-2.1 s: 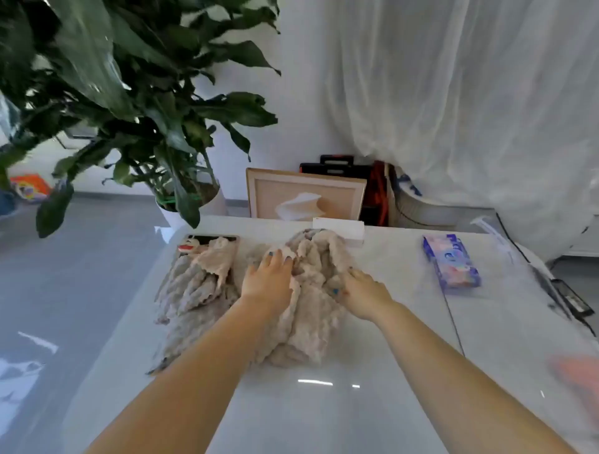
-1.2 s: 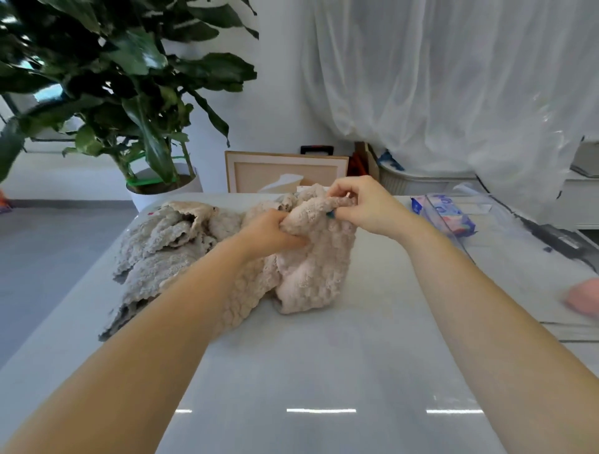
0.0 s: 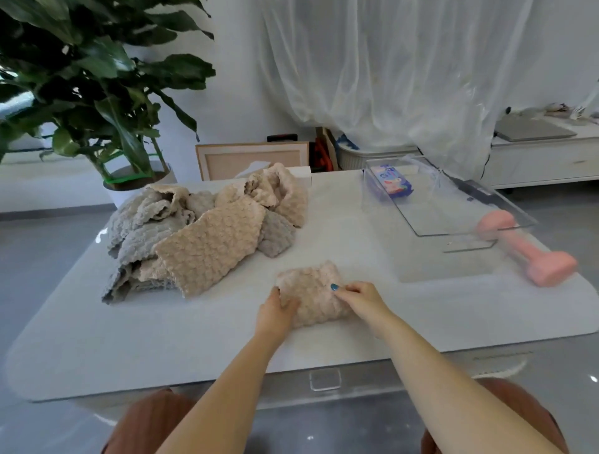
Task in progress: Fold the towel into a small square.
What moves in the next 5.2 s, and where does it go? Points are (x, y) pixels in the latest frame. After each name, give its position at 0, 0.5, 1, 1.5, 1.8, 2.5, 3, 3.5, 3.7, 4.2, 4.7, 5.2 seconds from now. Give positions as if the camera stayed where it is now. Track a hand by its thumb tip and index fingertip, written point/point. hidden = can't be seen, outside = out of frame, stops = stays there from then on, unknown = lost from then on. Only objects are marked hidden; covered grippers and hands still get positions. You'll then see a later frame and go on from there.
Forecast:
beige textured towel: (312, 294) (314, 296) (314, 287) (314, 288) (316, 283) (314, 272) (345, 234) (342, 260) (335, 260) (342, 261) stops
beige textured towel: (212, 244) (212, 244) (212, 244) (212, 244) (212, 244) (212, 244) (212, 244) (212, 244) (212, 244) (214, 238) (232, 248) (266, 296)
left hand: (295, 297)/(284, 291) (295, 303)/(300, 276) (285, 295)/(296, 277) (302, 314)/(303, 299) (299, 296)/(290, 302) (306, 272)/(285, 267) (319, 244)/(321, 239) (317, 284)/(332, 262) (277, 272)/(287, 252) (217, 267)/(222, 265) (233, 284)/(241, 273) (255, 345)/(252, 339)
right hand: (333, 293)/(341, 300) (344, 302)/(329, 272) (346, 299)/(330, 268) (340, 317)/(334, 300) (346, 297)/(340, 295) (337, 255)/(340, 257) (376, 246)/(367, 233) (370, 277)/(357, 270) (349, 265)/(343, 252) (289, 288)/(280, 286) (268, 274)/(258, 239) (305, 299)/(295, 295)

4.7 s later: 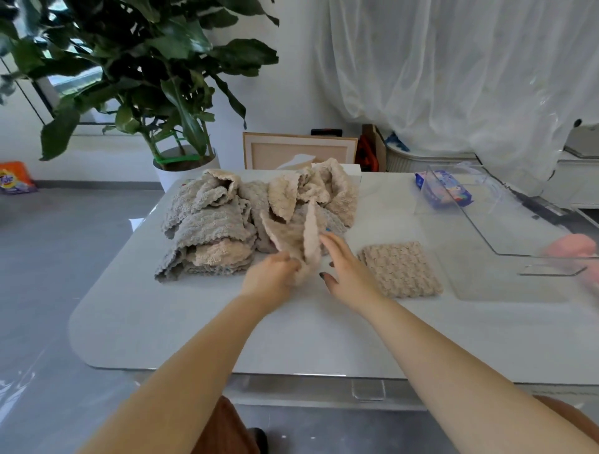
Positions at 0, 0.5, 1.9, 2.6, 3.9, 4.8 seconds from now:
beige textured towel: (296, 243) (326, 296) (309, 298) (295, 289) (294, 287) (400, 265)
left hand: (287, 280)/(296, 269) (306, 345)/(304, 338) (278, 294)/(238, 292) (273, 268)/(280, 280) (279, 283)/(261, 286) (378, 266)/(374, 247)
right hand: (324, 274)/(318, 237) (359, 304)/(348, 298) (349, 286)/(366, 293) (295, 281)/(291, 278) (307, 280)/(317, 269) (416, 267)/(411, 248)

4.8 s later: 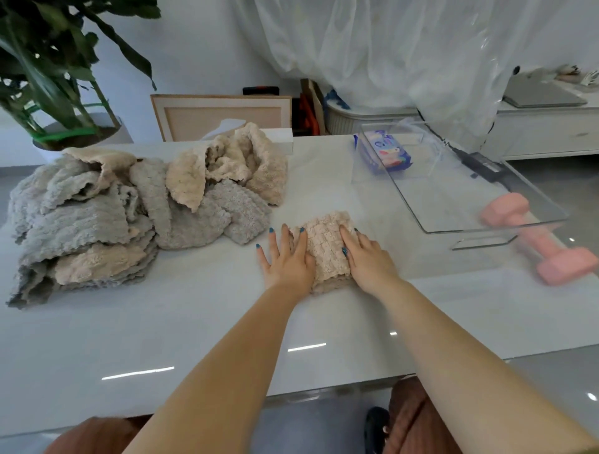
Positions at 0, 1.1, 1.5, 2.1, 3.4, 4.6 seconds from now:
gray textured towel: hidden (51, 173) (105, 195) (199, 228) (210, 329) (210, 329)
left hand: (305, 251)/(302, 229) (27, 169)/(39, 176) (107, 198)/(118, 191) (151, 202)/(138, 218) (144, 407)/(152, 386) (180, 358)/(177, 347)
right hand: (347, 248)/(343, 225) (155, 245)/(146, 243) (104, 213)/(135, 171) (271, 151)/(262, 152) (289, 353)/(287, 360) (277, 339)/(275, 337)

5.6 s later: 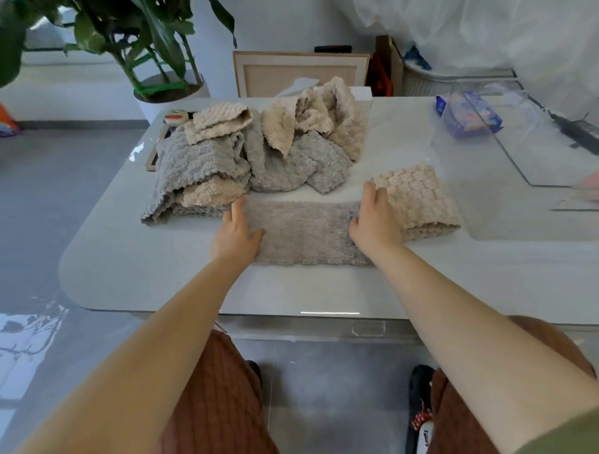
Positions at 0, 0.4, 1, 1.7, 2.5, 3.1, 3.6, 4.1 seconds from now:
gray textured towel: (305, 233) (306, 239) (269, 229) (292, 223) (315, 219) (313, 221) (338, 210) (338, 210)
beige textured towel: (218, 123) (218, 123) (218, 123) (218, 123) (218, 123) (229, 112) (243, 150) (254, 203)
left hand: (260, 227)/(241, 200) (249, 252)/(231, 244) (226, 241)/(227, 240) (266, 230)/(267, 212) (274, 173)/(273, 167) (221, 121)/(222, 119) (234, 200)/(244, 192) (241, 255)/(244, 243)
right hand: (358, 218)/(367, 184) (358, 253)/(373, 247) (254, 237)/(253, 232) (323, 235)/(318, 207) (336, 208)/(328, 192) (316, 201)/(312, 190) (297, 177)/(285, 195) (270, 235)/(270, 229)

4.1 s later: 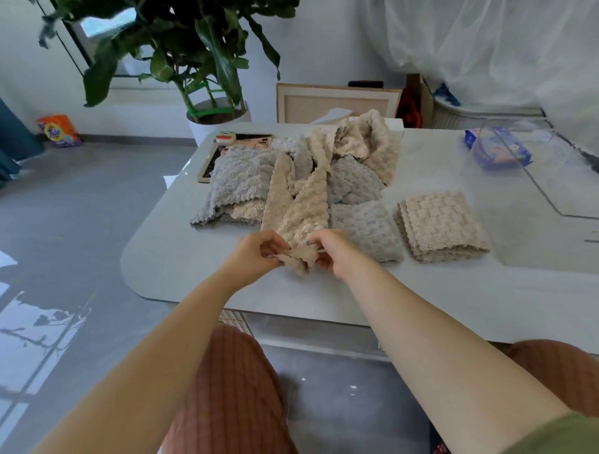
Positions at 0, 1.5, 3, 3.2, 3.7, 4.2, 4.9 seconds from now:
beige textured towel: (298, 215) (338, 247) (346, 240) (349, 239) (347, 231) (348, 238) (341, 234)
left hand: (283, 261)/(287, 250) (278, 217)/(281, 210) (289, 235)/(285, 245) (292, 234)/(286, 246) (277, 210)/(277, 219) (293, 228)/(278, 225) (307, 245)/(303, 242)
right hand: (309, 245)/(309, 240) (389, 216)/(394, 210) (395, 230)/(398, 226) (394, 224)/(411, 228) (410, 202)/(410, 198) (410, 216)/(408, 215) (383, 212)/(392, 183)

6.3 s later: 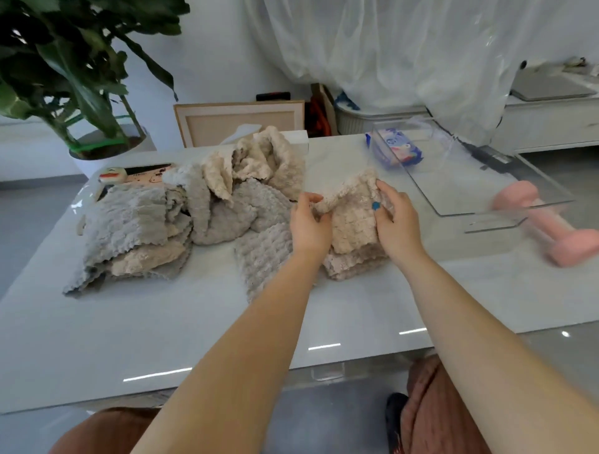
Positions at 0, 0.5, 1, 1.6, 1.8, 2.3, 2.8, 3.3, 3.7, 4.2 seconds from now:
beige textured towel: (352, 213) (375, 209) (366, 226) (341, 236) stops
gray textured towel: (124, 223) (124, 223) (124, 223) (124, 223) (123, 211) (139, 217) (196, 228) (272, 264) (264, 227) (272, 212)
left hand: (324, 212)/(322, 198) (355, 225)/(360, 220) (341, 237)/(332, 214) (216, 248)/(206, 231) (158, 245)/(123, 223) (153, 237)/(149, 252) (177, 179)/(194, 179) (252, 238)/(248, 244) (239, 217)/(208, 204) (240, 199)/(235, 189)
right hand: (381, 209)/(378, 181) (382, 212)/(372, 191) (366, 231)/(360, 211) (292, 232)/(278, 221) (262, 249)/(248, 248) (264, 274)/(249, 270) (209, 232)/(217, 180) (282, 230)/(278, 230) (290, 197)/(301, 192) (290, 204)/(294, 175)

